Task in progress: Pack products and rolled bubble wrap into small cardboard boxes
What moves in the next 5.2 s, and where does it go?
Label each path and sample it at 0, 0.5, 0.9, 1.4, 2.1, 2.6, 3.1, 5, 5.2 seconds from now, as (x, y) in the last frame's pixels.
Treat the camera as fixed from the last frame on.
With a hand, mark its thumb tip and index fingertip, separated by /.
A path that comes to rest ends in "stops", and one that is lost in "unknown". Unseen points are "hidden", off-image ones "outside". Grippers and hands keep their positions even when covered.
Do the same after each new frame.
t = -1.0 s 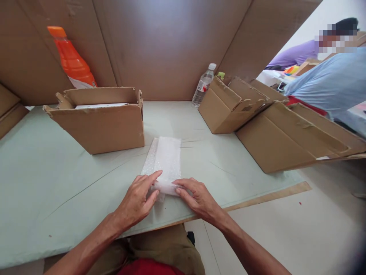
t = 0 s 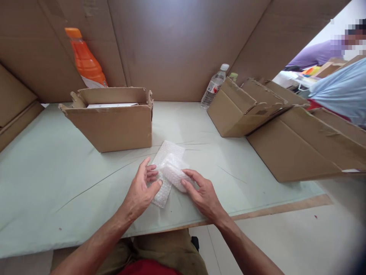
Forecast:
bubble wrap sheet: (176, 173) (167, 190) (165, 90) (145, 99) (144, 103) (144, 105) hidden hidden hidden
cardboard box with white carton: (114, 121) (114, 121) (114, 121) (114, 119) (117, 122) (121, 120) (37, 125) hidden (21, 98)
left hand: (161, 178)/(153, 158) (159, 192)/(157, 162) (88, 125)/(88, 106) (88, 134)/(97, 127) (88, 128)/(98, 124) (93, 151)/(78, 135) outside unknown
right hand: (181, 181)/(176, 175) (174, 190)/(173, 184) (168, 94)/(176, 92) (148, 98)/(155, 100) (145, 105)/(144, 106) (160, 129)/(159, 120) (86, 175)/(75, 167) (197, 142)/(194, 134) (245, 112)/(257, 99)

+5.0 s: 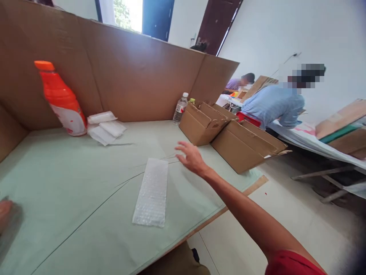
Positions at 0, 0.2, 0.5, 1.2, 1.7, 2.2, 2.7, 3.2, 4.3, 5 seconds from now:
bubble wrap sheet: (152, 191) (152, 191) (152, 191) (152, 191) (152, 191) (152, 191) (152, 191) (150, 187) (126, 187) (127, 184)
long bubble wrap strip: (102, 118) (102, 118) (102, 118) (102, 118) (101, 107) (123, 212) (128, 212) (139, 221) stops
cardboard box with red snack packs: (201, 125) (201, 125) (199, 127) (190, 136) (190, 136) (190, 136) (190, 136) (190, 136) (189, 140) (193, 141)
right hand: (179, 155)/(175, 149) (207, 127)/(212, 118) (203, 121)/(204, 123) (120, 124)/(118, 125) (105, 100)/(104, 97) (133, 230)/(131, 222) (166, 177)/(162, 170) (166, 169)/(162, 170) (190, 138)/(190, 133) (198, 150)/(195, 144)

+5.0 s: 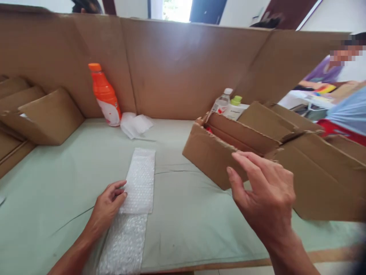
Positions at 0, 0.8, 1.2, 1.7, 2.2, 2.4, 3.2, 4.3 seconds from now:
bubble wrap sheet: (140, 180) (149, 161) (153, 121) stops
long bubble wrap strip: (125, 241) (116, 199) (110, 200) (109, 213) (124, 204) (122, 207) (112, 248) (123, 224)
left hand: (127, 191)/(125, 182) (124, 193)/(122, 180) (121, 192)/(123, 180) (94, 228)/(108, 209) (120, 209)/(121, 188) (118, 208)/(119, 187) (111, 255)/(119, 227) (116, 229)/(108, 203)
right hand: (224, 167)/(221, 157) (147, 140)/(147, 142) (145, 135)/(142, 127) (137, 234)/(131, 238) (151, 224)/(146, 214) (138, 235)/(131, 223) (138, 250)/(131, 241) (138, 225)/(134, 217)

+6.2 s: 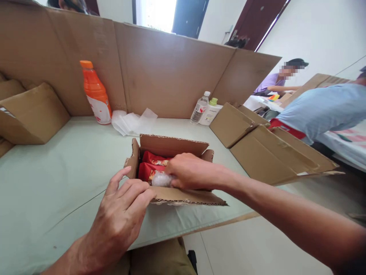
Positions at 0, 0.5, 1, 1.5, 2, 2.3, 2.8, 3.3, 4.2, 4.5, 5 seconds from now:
long bubble wrap strip: (162, 180) (161, 183) (170, 182) (170, 182) hidden hidden hidden hidden hidden hidden hidden
cardboard box with red snack packs: (172, 174) (173, 170) (172, 170) (111, 158) (26, 149) (20, 148) outside outside stops
bubble wrap sheet: hidden hidden hidden hidden hidden hidden hidden (125, 123) (143, 125) (147, 125) (149, 125)
folded bubble wrap wad: (118, 117) (118, 117) (118, 117) (118, 117) (118, 117) (118, 117) (118, 117) (118, 117) (118, 117) (118, 117) (130, 115)
left hand: (141, 196)/(156, 196) (141, 189)/(155, 187) (128, 198)/(123, 179) (95, 210)/(72, 199) (17, 187)/outside (26, 191)/outside (27, 188)/outside (34, 190)/(9, 187) unknown
right hand: (176, 179)/(176, 182) (171, 176)/(171, 183) (230, 186)/(227, 181) (134, 167)/(136, 163) (52, 154)/(56, 140) (42, 153)/(47, 139) (39, 155)/(40, 140) (46, 186)/(45, 176) (158, 134)/(157, 129) (152, 137)/(150, 135) (154, 135)/(151, 133)

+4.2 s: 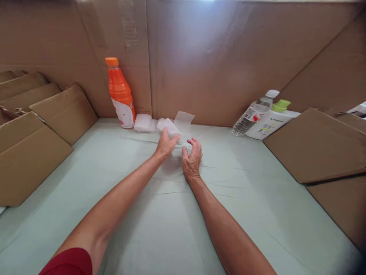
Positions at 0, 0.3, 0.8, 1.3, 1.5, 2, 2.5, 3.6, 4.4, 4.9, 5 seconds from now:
bubble wrap sheet: (183, 125) (183, 125) (183, 125) (183, 125) (183, 125) (183, 125) (183, 125) (183, 125) (193, 130) (225, 157) (225, 157)
cardboard box with purple tissue packs: (343, 210) (343, 210) (343, 210) (343, 210) (343, 210) (343, 210) outside (181, 203) (116, 170) (117, 167) (116, 167)
bubble wrap sheet: (166, 134) (171, 134) stops
folded bubble wrap wad: (145, 123) (145, 123) (153, 120) (151, 124) stops
right hand: (185, 149)/(184, 141) (177, 152)/(174, 148) (179, 150)/(176, 146) (174, 153)/(171, 149) (174, 153)/(172, 149) (264, 166)/(263, 152) outside (214, 271)/(215, 229) (199, 145)/(195, 145) (188, 151)/(182, 147) (185, 149)/(178, 145)

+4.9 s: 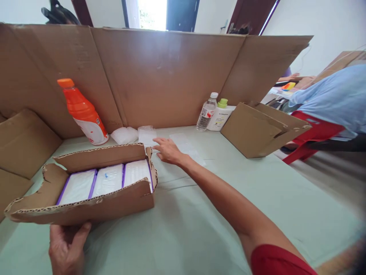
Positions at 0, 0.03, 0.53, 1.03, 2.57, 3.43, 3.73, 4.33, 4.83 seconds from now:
bubble wrap sheet: (186, 147) (186, 147) (186, 147) (186, 147) (186, 147) (182, 267) hidden outside (125, 270)
cardboard box with purple tissue packs: (91, 187) (91, 187) (100, 186) (97, 190) (94, 192) stops
bubble wrap sheet: (148, 137) (148, 137) (148, 136) (199, 158) (138, 258) (120, 270) (120, 270) (126, 248) (130, 234)
left hand: (88, 217)/(74, 215) (88, 217)/(74, 216) (89, 218)/(74, 214) (84, 231)/(37, 217) outside/(131, 250) outside/(148, 260) outside outside/(101, 261) (90, 266)/(94, 262)
right hand: (161, 153)/(155, 151) (158, 152)/(152, 149) (162, 154)/(156, 153) (214, 162)/(208, 153) (193, 184)/(192, 175) outside/(211, 266) outside (165, 243)/(160, 227) (169, 223)/(166, 222)

